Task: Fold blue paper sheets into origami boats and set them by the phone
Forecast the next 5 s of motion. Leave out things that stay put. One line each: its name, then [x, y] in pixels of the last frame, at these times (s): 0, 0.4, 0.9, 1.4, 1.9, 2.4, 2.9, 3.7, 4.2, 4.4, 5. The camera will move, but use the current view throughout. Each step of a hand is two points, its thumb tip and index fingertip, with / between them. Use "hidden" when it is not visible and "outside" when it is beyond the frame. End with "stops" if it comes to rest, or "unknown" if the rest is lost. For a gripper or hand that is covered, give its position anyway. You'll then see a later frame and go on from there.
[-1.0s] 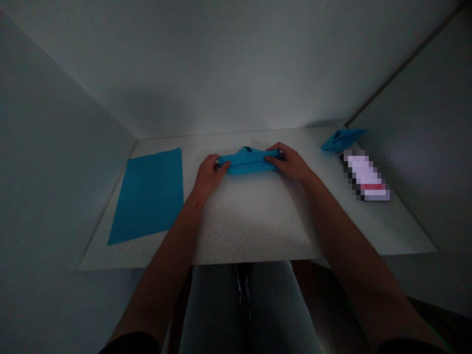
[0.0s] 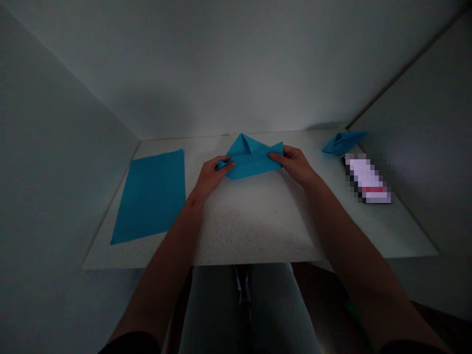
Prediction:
blue folded paper boat: [249, 158] [248, 161] [249, 155] [250, 154] [247, 150] [250, 148] [250, 154] [252, 163] [251, 146] stops
left hand: [234, 163]/[231, 161] [236, 164]/[234, 162] [228, 156]/[218, 155] [234, 164]/[223, 156] [228, 158]/[222, 152] [225, 155]/[223, 152] [228, 156]/[226, 153] [225, 157]/[225, 153] [228, 157]/[226, 156] [229, 156]/[223, 155] [231, 160]/[226, 155]
right hand: [269, 155]/[267, 154] [262, 169]/[259, 163] [272, 149]/[273, 138] [271, 149]/[271, 141] [269, 151]/[270, 142] [273, 147]/[274, 143] [273, 148]/[269, 146] [276, 151]/[272, 150] [274, 150]/[275, 149] [271, 151]/[275, 148] [268, 155]/[268, 145]

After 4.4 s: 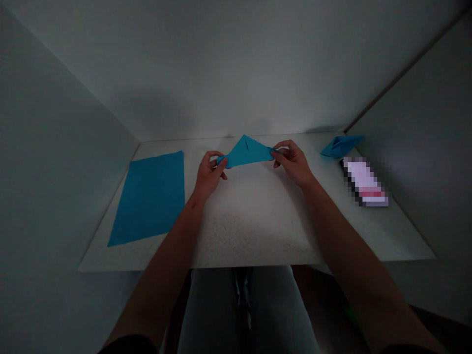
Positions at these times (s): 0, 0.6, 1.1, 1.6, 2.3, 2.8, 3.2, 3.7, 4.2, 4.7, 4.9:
blue folded paper boat: [247, 151] [248, 152] [249, 156] [245, 160] [242, 156] [246, 162] [247, 164] [250, 170] [252, 175] [249, 172] [245, 170]
left hand: [229, 158]/[223, 157] [231, 162]/[226, 158] [230, 159]/[221, 165] [243, 172]/[231, 170] [242, 172]/[226, 150] [233, 161]/[229, 162] [235, 164]/[233, 161] [241, 175]/[240, 172] [251, 186]/[251, 167] [246, 181]/[248, 166] [237, 176]/[240, 157]
right hand: [271, 154]/[274, 151] [267, 157]/[267, 148] [265, 158]/[267, 151] [257, 165]/[251, 156] [257, 165]/[253, 158] [260, 161]/[260, 158] [257, 167]/[255, 155] [259, 164]/[259, 160] [244, 180]/[244, 159] [246, 177]/[245, 159] [250, 172]/[248, 156]

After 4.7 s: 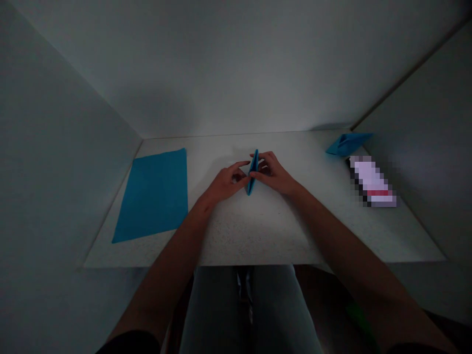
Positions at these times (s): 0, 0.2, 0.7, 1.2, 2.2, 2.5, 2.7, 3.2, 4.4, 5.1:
blue folded paper boat: [253, 170] [248, 168] [250, 163] [251, 163] [242, 154] [247, 163] [247, 159] [246, 151] [244, 162] [248, 148]
left hand: [250, 179]/[252, 163] [241, 174]/[244, 155] [244, 167]/[240, 164] [243, 162]/[242, 166] [229, 153]/[231, 153] [236, 157]/[237, 157] [233, 155]/[234, 156] [232, 154]/[229, 156] [214, 146]/[217, 159] [208, 145]/[219, 149]
right hand: [250, 175]/[249, 156] [254, 170]/[252, 154] [257, 165]/[257, 159] [259, 161]/[262, 162] [264, 156]/[264, 158] [260, 160]/[263, 163] [261, 157]/[265, 161] [267, 154]/[272, 157] [268, 152]/[264, 172] [269, 161]/[265, 161]

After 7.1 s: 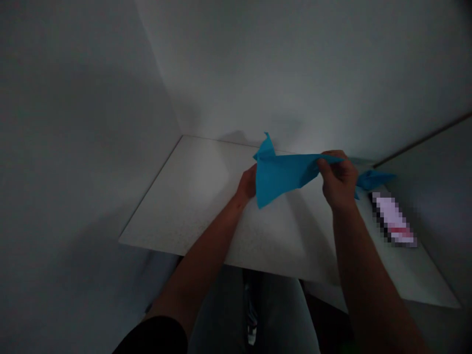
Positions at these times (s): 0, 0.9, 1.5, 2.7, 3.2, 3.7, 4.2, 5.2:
blue paper sheet: [284, 172] [282, 176] [285, 176] [287, 167] [288, 185] [284, 186] [283, 188] [287, 181]
left hand: [258, 160]/[267, 170] [262, 165]/[256, 157] [257, 159]/[251, 154] [261, 164]/[257, 163] [258, 174]/[264, 176] [266, 183]/[266, 177] [276, 200]/[274, 190] [277, 177]/[274, 183]
right hand: [317, 161]/[317, 161] [307, 173]/[313, 157] [308, 174]/[309, 163] [315, 173]/[312, 171] [305, 184]/[302, 184] [294, 186]/[293, 185] [284, 198]/[283, 192] [288, 189]/[286, 186]

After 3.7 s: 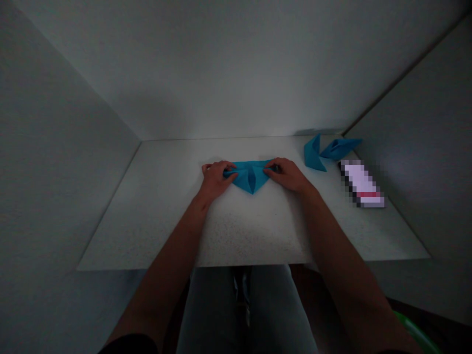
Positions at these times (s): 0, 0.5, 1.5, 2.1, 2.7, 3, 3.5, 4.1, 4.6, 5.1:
blue paper sheet: [251, 174] [250, 176] [248, 168] [246, 165] [242, 174] [249, 194] [251, 162] [248, 165] stops
left hand: [235, 174]/[235, 168] [248, 189]/[245, 179] [241, 166]/[241, 172] [233, 167]/[235, 166] [234, 165]/[228, 156] [248, 180]/[241, 172] [241, 174]/[238, 165] [240, 179]/[236, 162] [239, 179]/[236, 164] [233, 167]/[231, 170]
right hand: [264, 171]/[264, 170] [255, 186]/[254, 179] [252, 176]/[254, 173] [262, 166]/[258, 164] [250, 196]/[244, 183] [258, 171]/[256, 159] [269, 158]/[265, 156] [265, 179]/[263, 160] stops

